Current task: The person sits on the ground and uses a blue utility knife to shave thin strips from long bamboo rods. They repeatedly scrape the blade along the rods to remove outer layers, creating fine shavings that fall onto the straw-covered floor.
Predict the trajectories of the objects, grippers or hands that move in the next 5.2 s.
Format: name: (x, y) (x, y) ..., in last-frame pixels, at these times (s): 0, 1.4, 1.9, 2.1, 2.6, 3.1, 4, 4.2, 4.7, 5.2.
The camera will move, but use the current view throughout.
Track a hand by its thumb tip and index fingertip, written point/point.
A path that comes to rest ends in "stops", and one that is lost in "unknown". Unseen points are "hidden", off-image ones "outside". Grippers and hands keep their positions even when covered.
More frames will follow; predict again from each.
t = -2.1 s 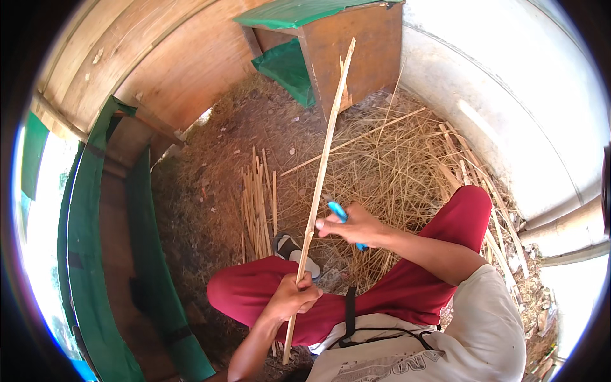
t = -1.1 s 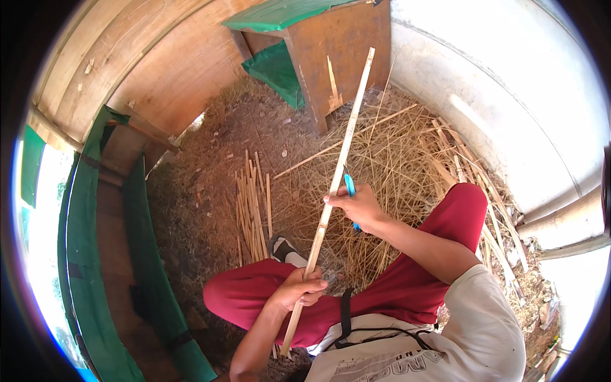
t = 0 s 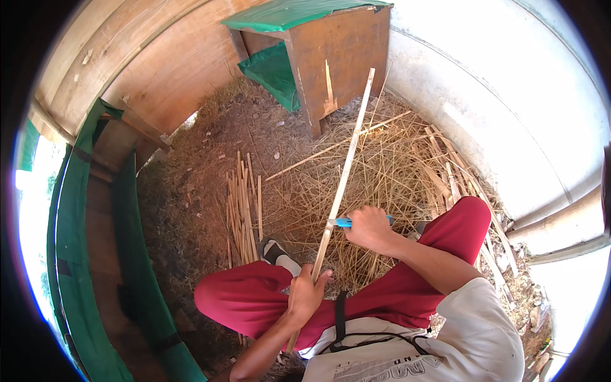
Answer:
long bamboo strip: (333, 214) (341, 234) (335, 219) (328, 225) (330, 216) (334, 214) (339, 235) (338, 225) (331, 220) (336, 218)
blue utility knife: (361, 222) (384, 183) (373, 186) (365, 189) (357, 224) (362, 222) (383, 184) (377, 188) (359, 220) (360, 223)
left hand: (329, 272)/(317, 274) (314, 324)/(310, 320) (301, 326)/(296, 323) (308, 313)/(301, 312) (332, 278)/(319, 284) (326, 283)/(319, 281) (311, 324)/(308, 320) (308, 317)/(302, 314) (321, 283)/(317, 285) (329, 274)/(325, 281)
right hand: (345, 221)/(358, 228) (378, 182)/(379, 184) (360, 184)/(364, 191) (355, 191)/(360, 196) (353, 229)/(356, 230) (356, 228)/(359, 228) (376, 184)/(380, 186) (361, 191)/(367, 194) (353, 222)/(359, 222) (355, 227)/(357, 228)

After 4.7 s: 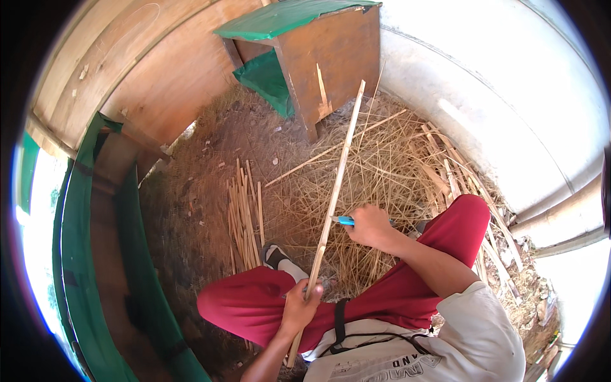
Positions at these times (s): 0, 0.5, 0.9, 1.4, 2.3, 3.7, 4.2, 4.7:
long bamboo strip: (327, 224) (332, 222) (344, 247) (328, 242) (350, 259) (326, 217) (328, 227) (339, 243)
blue utility knife: (355, 223) (357, 226) (380, 192) (370, 205) (397, 189) (359, 181) (351, 236) (380, 193)
left hand: (320, 287)/(317, 289) (327, 278)/(324, 284) (328, 312)/(325, 320) (315, 305)/(314, 311) (310, 338)/(310, 346) (315, 292)/(316, 307) (319, 274)/(315, 284) (322, 300)/(315, 307)
right hand: (349, 225)/(356, 225) (352, 230)/(354, 231) (377, 189)/(378, 190) (364, 209)/(369, 213) (390, 184)/(391, 184) (339, 172)/(338, 177) (341, 242)/(348, 242) (372, 195)/(376, 196)

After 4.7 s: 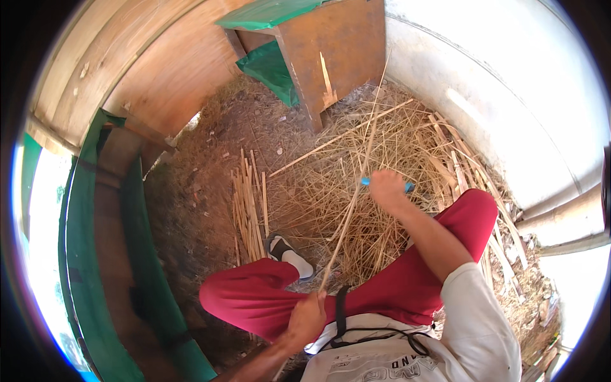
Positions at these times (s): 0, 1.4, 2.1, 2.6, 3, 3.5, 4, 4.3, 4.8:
long bamboo strip: (342, 236) (322, 214) (326, 217) (329, 213) (330, 219) (332, 218) (329, 209) (284, 218) (300, 219)
blue utility knife: (385, 184) (367, 171) (371, 158) (369, 167) (378, 154) (365, 167) (376, 151) (406, 152) (383, 151)
left hand: (323, 294)/(317, 300) (292, 304)/(283, 306) (296, 303)/(289, 305) (299, 308)/(298, 314) (295, 308)/(288, 311) (293, 311)/(287, 312) (286, 313)/(288, 318) (259, 313)/(260, 316) (280, 284)/(298, 297)
right hand: (377, 186)/(381, 188) (347, 160)/(346, 163) (356, 159)/(357, 169) (355, 149)/(357, 158) (365, 156)/(365, 164) (364, 167)/(372, 162) (362, 156)/(360, 160) (391, 141)/(390, 146) (365, 153)/(373, 162)

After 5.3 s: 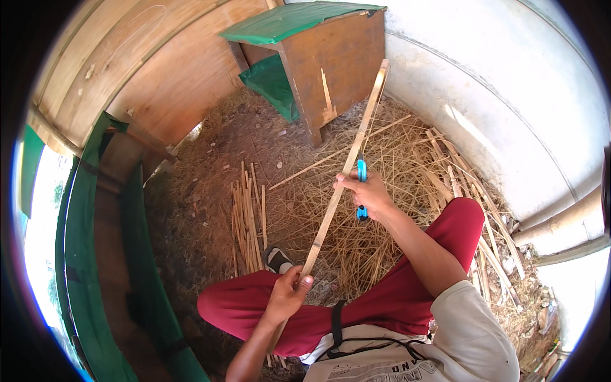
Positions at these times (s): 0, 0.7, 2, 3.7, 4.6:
long bamboo strip: (329, 214) (316, 222) (331, 196) (326, 253) (284, 238)
blue utility knife: (362, 188) (345, 221) (345, 208) (371, 197) (365, 181)
left hand: (310, 275)/(311, 273) (317, 282)/(300, 285) (338, 265)/(323, 280) (306, 329)/(299, 329) (271, 331)/(264, 332)
right hand: (340, 177)/(339, 181) (338, 222)/(345, 224) (323, 206)/(321, 211) (364, 196)/(367, 198) (352, 182)/(357, 191)

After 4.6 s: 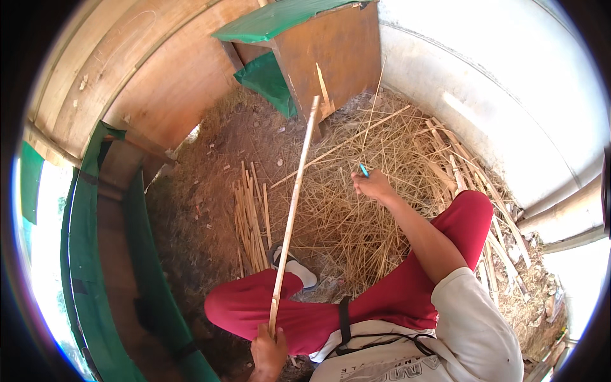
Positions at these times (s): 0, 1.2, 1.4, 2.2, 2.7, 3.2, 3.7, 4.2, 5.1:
long bamboo strip: (287, 237) (315, 224) (318, 230) (308, 255) (316, 242) (319, 259) (319, 271) (315, 249) (325, 272)
blue utility knife: (367, 175) (356, 187) (355, 179) (350, 196) (354, 205) (354, 207) (374, 184) (353, 218) (371, 193)
left hand: (280, 331)/(272, 333) (325, 255)/(311, 258) (322, 251)/(308, 263) (325, 261)/(314, 277) (326, 258)/(315, 265) (324, 280)/(318, 280) (315, 319)/(305, 321) (307, 269)/(317, 285) (313, 300)/(319, 313)
right hand: (353, 177)/(359, 186) (332, 182)/(337, 187) (335, 186)/(346, 192) (342, 199)/(353, 204) (347, 210)/(354, 211) (348, 210)/(351, 211) (366, 183)/(369, 183) (350, 219)/(352, 220) (364, 192)/(366, 194)

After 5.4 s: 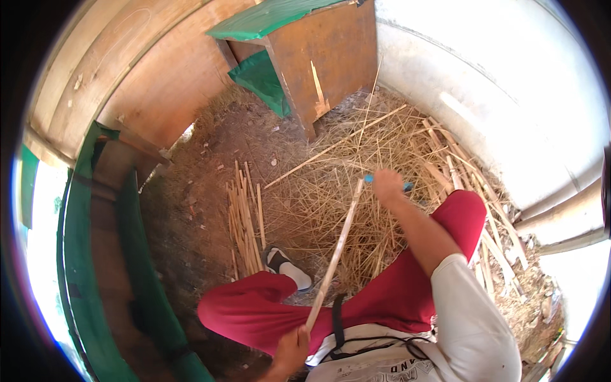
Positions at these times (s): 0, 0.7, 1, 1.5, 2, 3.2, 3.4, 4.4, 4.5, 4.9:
long bamboo strip: (325, 284) (302, 264) (303, 260) (312, 240) (314, 262) (313, 251) (314, 247) (301, 262) (307, 263) (318, 258)
blue utility knife: (387, 182) (369, 181) (369, 183) (353, 205) (353, 202) (350, 209) (349, 209) (367, 174) (366, 174) (369, 169)
left hand: (301, 326)/(304, 337) (288, 306)/(294, 323) (290, 301)/(297, 319) (305, 258)/(311, 273) (307, 279)/(313, 293) (321, 265)/(314, 271) (330, 271)/(315, 274) (304, 330)/(290, 329) (307, 333)/(292, 332) (316, 318)/(306, 317)
right hand: (378, 181)/(380, 183) (358, 174)/(356, 171) (348, 173)/(359, 180) (347, 209)/(352, 210) (347, 205)/(352, 207) (343, 216)/(347, 215) (346, 216)/(349, 215) (345, 163)/(351, 176) (346, 155)/(345, 170) (347, 155)/(347, 161)

